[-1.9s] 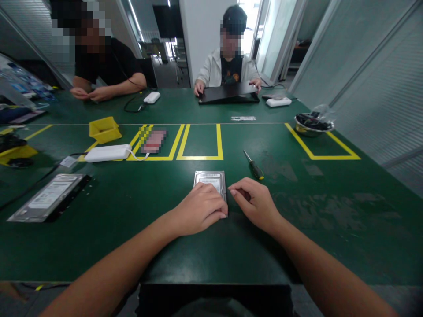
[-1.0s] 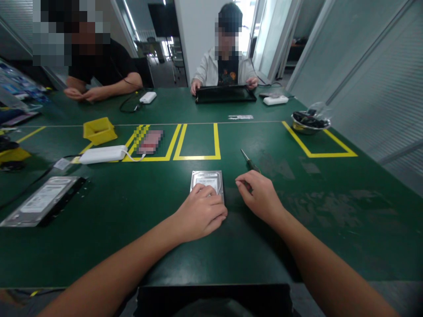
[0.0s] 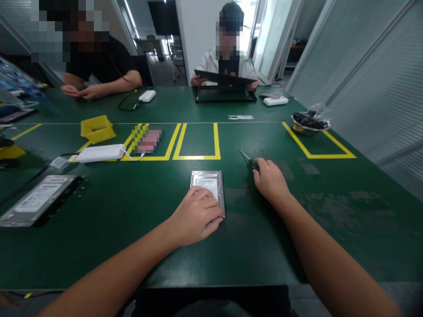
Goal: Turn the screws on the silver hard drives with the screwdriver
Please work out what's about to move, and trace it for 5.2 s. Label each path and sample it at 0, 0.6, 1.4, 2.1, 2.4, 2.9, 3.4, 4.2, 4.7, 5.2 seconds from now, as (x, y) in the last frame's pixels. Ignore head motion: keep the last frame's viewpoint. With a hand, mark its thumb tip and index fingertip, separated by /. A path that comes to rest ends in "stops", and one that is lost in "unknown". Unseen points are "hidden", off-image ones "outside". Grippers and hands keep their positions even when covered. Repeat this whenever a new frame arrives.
black and yellow screwdriver: (253, 164) (262, 165) (240, 189) (239, 190) (238, 191) (238, 192) (232, 197) (226, 201) (225, 196) (224, 196)
right hand: (256, 170)/(254, 162) (275, 152)/(271, 148) (249, 182)/(244, 172) (245, 186)/(242, 174) (245, 188)/(241, 174) (244, 190)/(239, 175) (240, 202)/(236, 180) (232, 202)/(229, 205) (229, 196)/(224, 198) (236, 191)/(222, 199)

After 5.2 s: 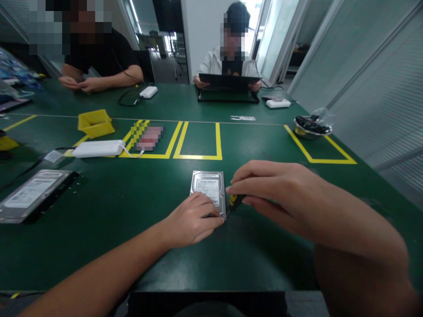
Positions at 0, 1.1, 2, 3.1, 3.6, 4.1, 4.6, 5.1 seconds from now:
right hand: (245, 196)/(230, 204) (243, 198)/(230, 201) (244, 197)/(227, 197) (244, 196)/(226, 196) (242, 200)/(229, 207) (245, 198)/(221, 204) (237, 205)/(231, 202) (237, 206)/(228, 208)

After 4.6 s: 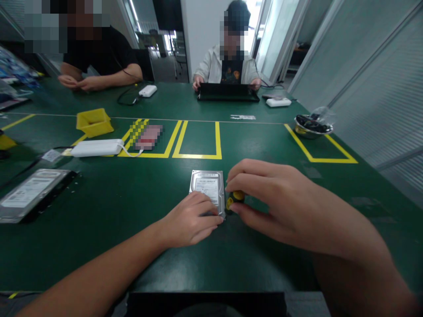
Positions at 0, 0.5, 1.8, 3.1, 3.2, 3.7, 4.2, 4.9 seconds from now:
right hand: (236, 205)/(230, 202) (235, 206)/(227, 208) (246, 201)/(224, 204) (236, 199)/(242, 197) (232, 200)/(243, 198) (234, 202)/(232, 202) (241, 203)/(232, 210) (247, 197)/(229, 204)

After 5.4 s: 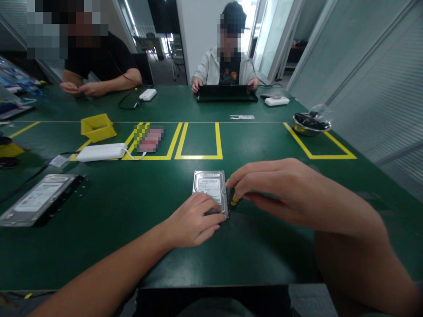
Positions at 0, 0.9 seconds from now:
right hand: (246, 196)/(236, 204) (241, 195)/(232, 193)

